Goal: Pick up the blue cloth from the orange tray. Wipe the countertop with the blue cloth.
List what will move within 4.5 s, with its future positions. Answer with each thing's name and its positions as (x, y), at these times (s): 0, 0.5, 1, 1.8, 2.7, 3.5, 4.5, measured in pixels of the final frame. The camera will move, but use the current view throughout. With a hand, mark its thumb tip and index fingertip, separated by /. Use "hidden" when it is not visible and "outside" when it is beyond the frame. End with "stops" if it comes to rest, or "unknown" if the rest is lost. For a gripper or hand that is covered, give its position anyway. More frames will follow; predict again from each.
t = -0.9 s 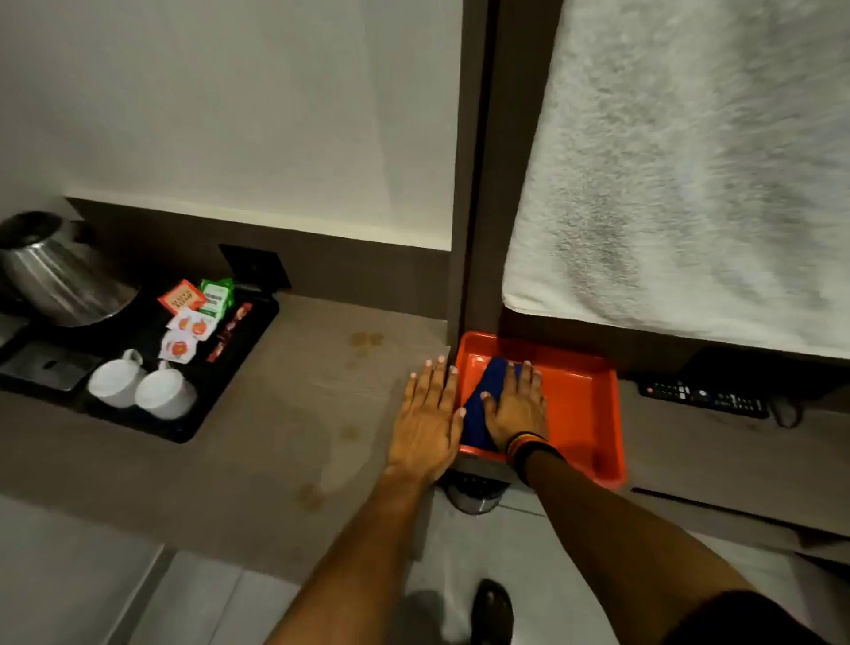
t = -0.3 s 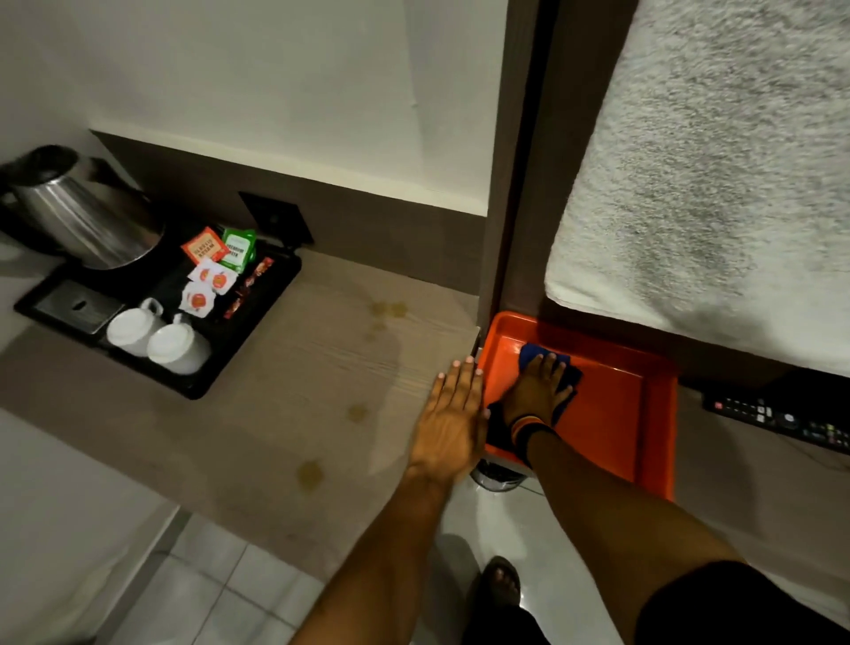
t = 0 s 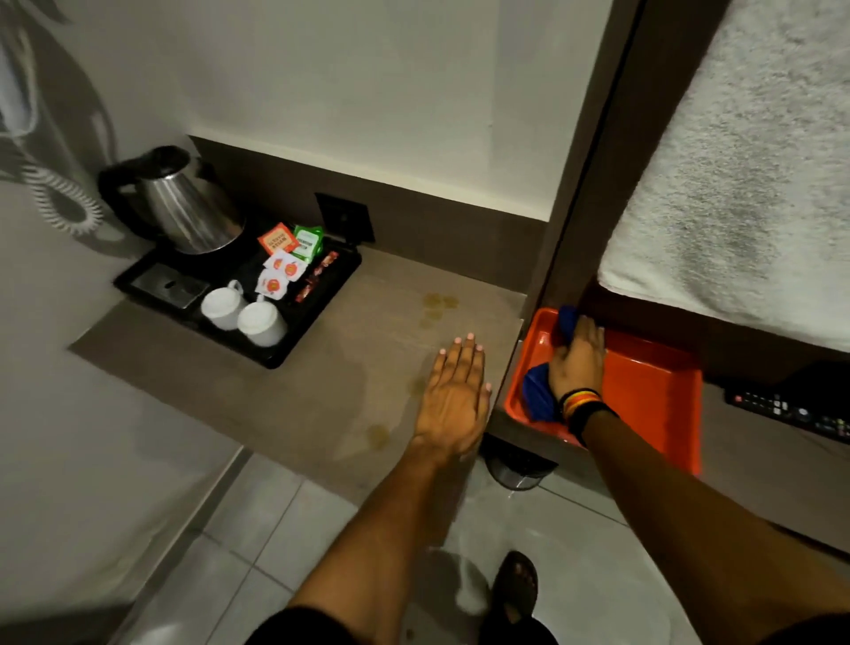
blue cloth: (550, 370) (416, 468) (403, 473) (387, 450) (415, 391) (441, 339) (395, 408)
left hand: (486, 382)/(475, 342) (299, 430)/(288, 394) (302, 426)/(290, 390) (322, 405)/(311, 368) (330, 367)/(326, 340) (331, 365)/(329, 334) (303, 379)/(303, 349)
right hand: (565, 355)/(583, 325) (396, 475)/(412, 427) (386, 474)/(377, 439) (362, 445)/(353, 414) (393, 381)/(387, 356) (425, 324)/(424, 305) (374, 394)/(372, 368)

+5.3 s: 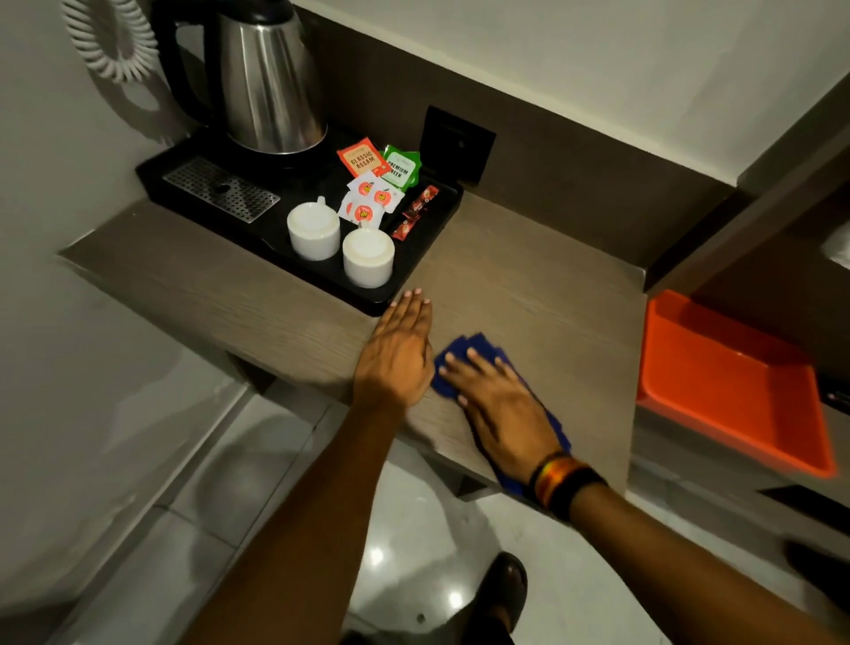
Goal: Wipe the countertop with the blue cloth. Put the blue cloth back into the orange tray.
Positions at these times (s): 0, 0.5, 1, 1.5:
blue cloth: (497, 406) (523, 460) (703, 402) (664, 348)
left hand: (425, 335)/(424, 292) (420, 342)/(422, 302) (589, 347)/(586, 299) (647, 346)/(644, 307)
right hand: (463, 395)/(442, 365) (495, 456)/(471, 426) (744, 374)/(738, 343) (667, 330)/(677, 318)

